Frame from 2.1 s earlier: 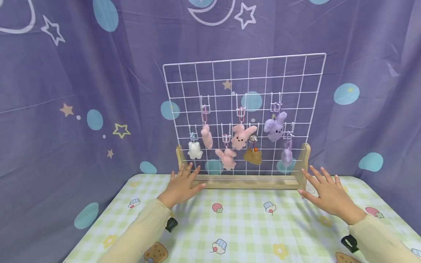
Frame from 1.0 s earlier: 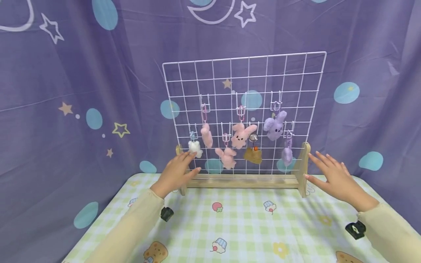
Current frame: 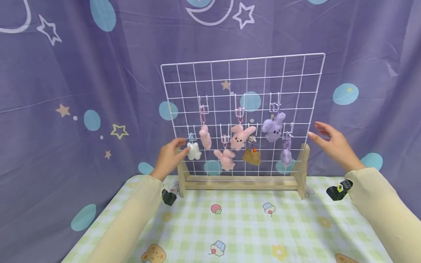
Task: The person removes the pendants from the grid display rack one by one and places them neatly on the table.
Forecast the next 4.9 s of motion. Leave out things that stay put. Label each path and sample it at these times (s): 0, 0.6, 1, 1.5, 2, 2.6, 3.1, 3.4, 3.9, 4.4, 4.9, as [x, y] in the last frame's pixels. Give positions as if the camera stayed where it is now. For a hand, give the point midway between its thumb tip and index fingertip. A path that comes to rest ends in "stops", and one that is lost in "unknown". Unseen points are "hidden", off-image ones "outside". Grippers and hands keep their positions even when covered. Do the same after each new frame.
right hand: [308, 127] [310, 115] [306, 114] [305, 116] stops

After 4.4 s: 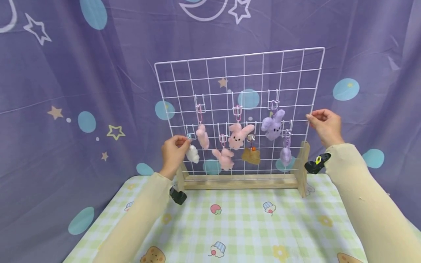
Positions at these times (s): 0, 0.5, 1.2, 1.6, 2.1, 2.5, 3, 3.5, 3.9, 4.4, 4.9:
white plush dog pendant: [192, 154] [191, 157] [187, 171] [183, 180] [180, 193] [177, 207] [179, 215] [179, 213] [181, 209] stops
left hand: [184, 139] [182, 142] [178, 157] [175, 165] [174, 179] [174, 191] [176, 199] [177, 197] [177, 195] [177, 195] [180, 181]

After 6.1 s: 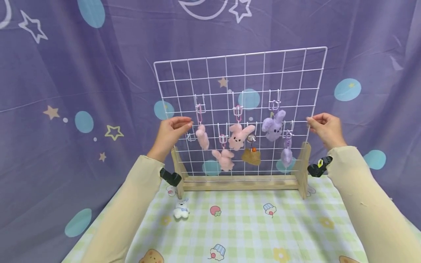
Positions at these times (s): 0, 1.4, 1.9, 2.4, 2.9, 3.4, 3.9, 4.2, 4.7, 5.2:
pink plush bunny pendant: [202, 137] [203, 137] [201, 137] [198, 134] [196, 133] [192, 143] [192, 164] [192, 175] [195, 195] [194, 211]
left hand: [187, 122] [198, 117] [195, 115] [193, 111] [189, 107] [185, 118] [186, 141] [187, 154] [189, 175] [188, 192]

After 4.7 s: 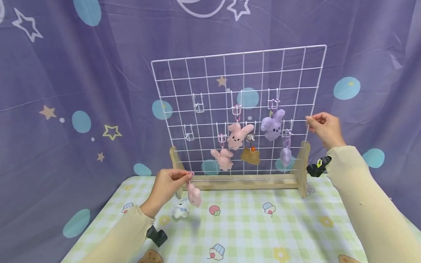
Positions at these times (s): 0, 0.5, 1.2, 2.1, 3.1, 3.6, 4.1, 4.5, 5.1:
pink plush bunny pendant: [194, 195] [193, 211] [194, 211] [197, 208] [195, 208] [196, 207] [196, 207] [196, 207] hidden
left hand: [188, 175] [186, 192] [188, 189] [193, 186] [191, 187] [195, 175] [205, 154] [209, 146] [215, 141]

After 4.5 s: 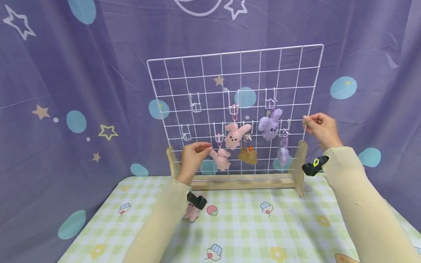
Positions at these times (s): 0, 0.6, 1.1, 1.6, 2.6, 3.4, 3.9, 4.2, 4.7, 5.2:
pink plush bunny pendant: [222, 159] [222, 159] [224, 159] [227, 159] [226, 159] [223, 163] [223, 165] [225, 169] [224, 175] [221, 182]
left hand: [207, 146] [212, 141] [215, 141] [217, 140] [215, 141] [215, 143] [215, 145] [217, 147] [217, 156] [213, 164]

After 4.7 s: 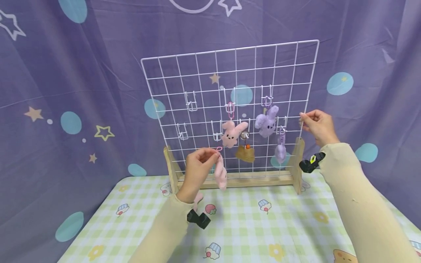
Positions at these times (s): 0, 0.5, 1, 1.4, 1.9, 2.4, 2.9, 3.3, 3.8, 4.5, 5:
pink plush bunny pendant: [221, 174] [219, 181] [216, 199] [213, 211] [210, 213] [209, 215] [208, 212] stops
left hand: [214, 154] [210, 163] [211, 179] [209, 189] [207, 191] [205, 191] [203, 189] [202, 191] [203, 192] [203, 172] [209, 149]

